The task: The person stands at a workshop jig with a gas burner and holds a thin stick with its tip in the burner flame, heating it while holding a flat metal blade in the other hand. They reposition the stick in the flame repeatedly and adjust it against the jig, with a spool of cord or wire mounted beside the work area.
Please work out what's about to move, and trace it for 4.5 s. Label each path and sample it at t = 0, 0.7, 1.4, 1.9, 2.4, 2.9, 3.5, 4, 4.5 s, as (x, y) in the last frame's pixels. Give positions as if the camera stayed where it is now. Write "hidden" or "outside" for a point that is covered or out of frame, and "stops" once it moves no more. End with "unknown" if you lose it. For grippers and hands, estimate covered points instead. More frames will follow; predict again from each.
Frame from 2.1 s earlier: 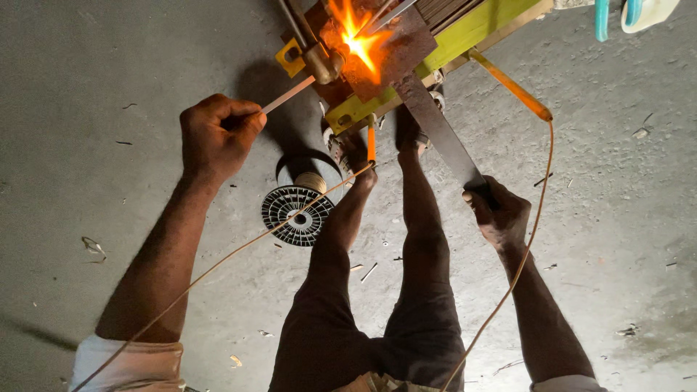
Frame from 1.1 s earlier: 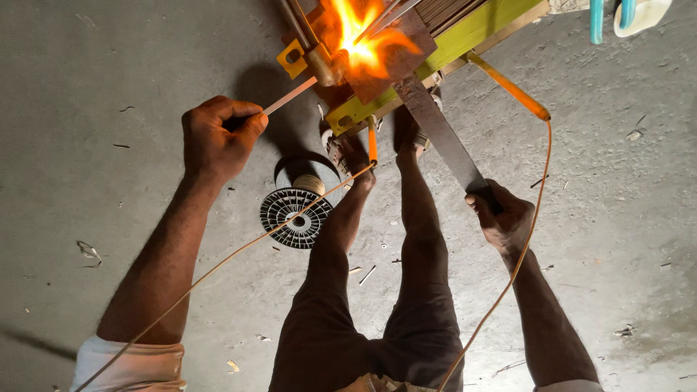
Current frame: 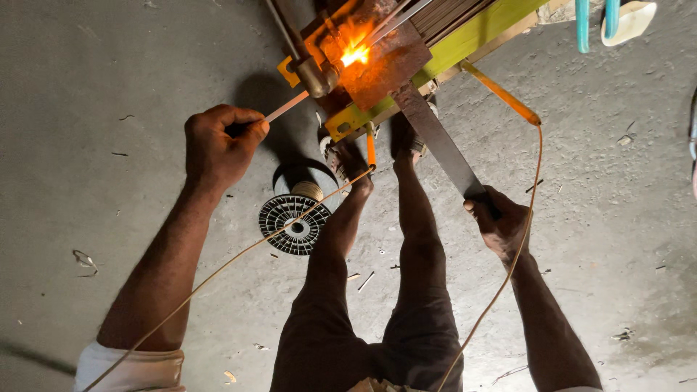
thin metal strip: (290, 105) (295, 102) (294, 103) (296, 101) (297, 100) (298, 99) (298, 99) (313, 90) (317, 88)

